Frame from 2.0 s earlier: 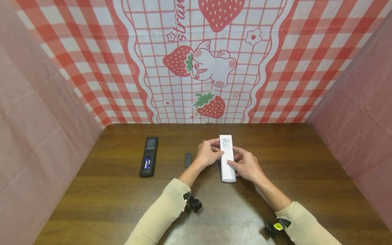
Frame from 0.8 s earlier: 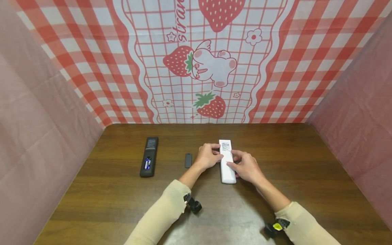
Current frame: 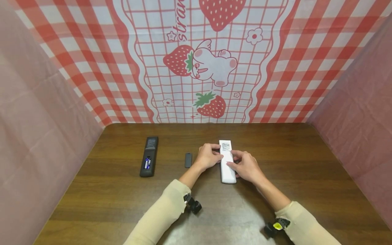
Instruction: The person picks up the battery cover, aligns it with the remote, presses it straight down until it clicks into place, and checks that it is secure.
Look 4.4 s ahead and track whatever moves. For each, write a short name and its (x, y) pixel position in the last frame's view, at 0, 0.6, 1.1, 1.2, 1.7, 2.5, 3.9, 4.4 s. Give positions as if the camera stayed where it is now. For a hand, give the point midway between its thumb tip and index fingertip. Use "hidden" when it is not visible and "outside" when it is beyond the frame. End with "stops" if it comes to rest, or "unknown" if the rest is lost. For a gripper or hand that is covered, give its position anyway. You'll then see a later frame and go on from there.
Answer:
left hand: (225, 151) (225, 150) (223, 147) (222, 147) (216, 145) (206, 142) (185, 138) (177, 136)
right hand: (231, 157) (233, 155) (234, 151) (235, 150) (233, 149) (229, 151) (219, 152) (214, 151)

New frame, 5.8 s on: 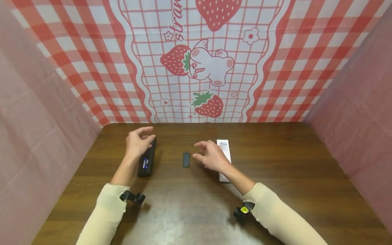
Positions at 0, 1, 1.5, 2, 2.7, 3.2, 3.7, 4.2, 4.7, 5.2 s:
left hand: (158, 131) (155, 130) (155, 130) (155, 135) (154, 138) (153, 141) stops
right hand: (198, 150) (194, 145) (191, 148) (189, 150) (187, 153) stops

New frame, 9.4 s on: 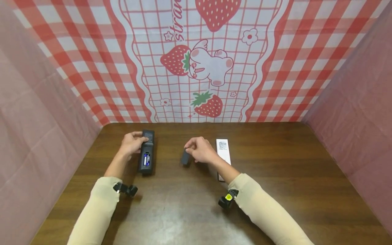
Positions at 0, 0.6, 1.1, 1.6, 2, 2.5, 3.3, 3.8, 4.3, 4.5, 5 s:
black remote control: (147, 152) (150, 151) (153, 150) (156, 149) (160, 148) (163, 147) (170, 146) (176, 145) (180, 146) (181, 146) (184, 145)
black battery cover: (186, 157) (187, 157) (189, 156) (192, 156) (195, 154) (199, 153) (206, 149) (212, 148) (217, 149) (218, 148) (222, 147)
left hand: (150, 136) (152, 133) (155, 132) (159, 131) (162, 131) (164, 129) (171, 129) (177, 128) (180, 128) (182, 128) (185, 128)
right hand: (189, 149) (191, 149) (193, 149) (197, 148) (200, 146) (204, 144) (212, 142) (218, 141) (223, 141) (224, 141) (228, 141)

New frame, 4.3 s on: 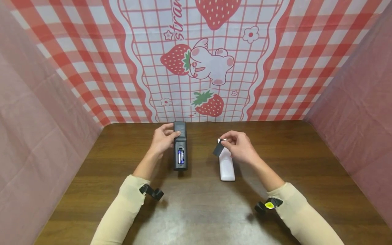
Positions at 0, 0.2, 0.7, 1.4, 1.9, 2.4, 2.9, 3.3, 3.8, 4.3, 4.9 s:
black remote control: (181, 146) (182, 146) (186, 145) (191, 147) (196, 147) (200, 148) (201, 147) (201, 148) stops
black battery cover: (219, 148) (220, 148) (223, 147) (221, 146) (219, 146) (219, 146) (215, 148) (213, 150) (211, 152) (210, 154) (208, 156)
left hand: (181, 128) (183, 128) (186, 128) (192, 129) (196, 129) (200, 129) (202, 130) (202, 130) (204, 131) stops
right hand: (225, 141) (226, 140) (229, 140) (228, 140) (226, 140) (225, 140) (221, 140) (218, 141) (217, 144) (215, 146) (213, 148)

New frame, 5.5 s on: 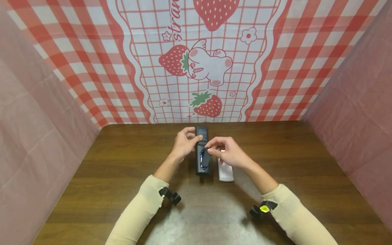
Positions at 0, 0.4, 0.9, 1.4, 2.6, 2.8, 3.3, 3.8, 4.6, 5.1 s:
right hand: (211, 150) (210, 151) (209, 152) (207, 153) (206, 151) (209, 149) (211, 143) stops

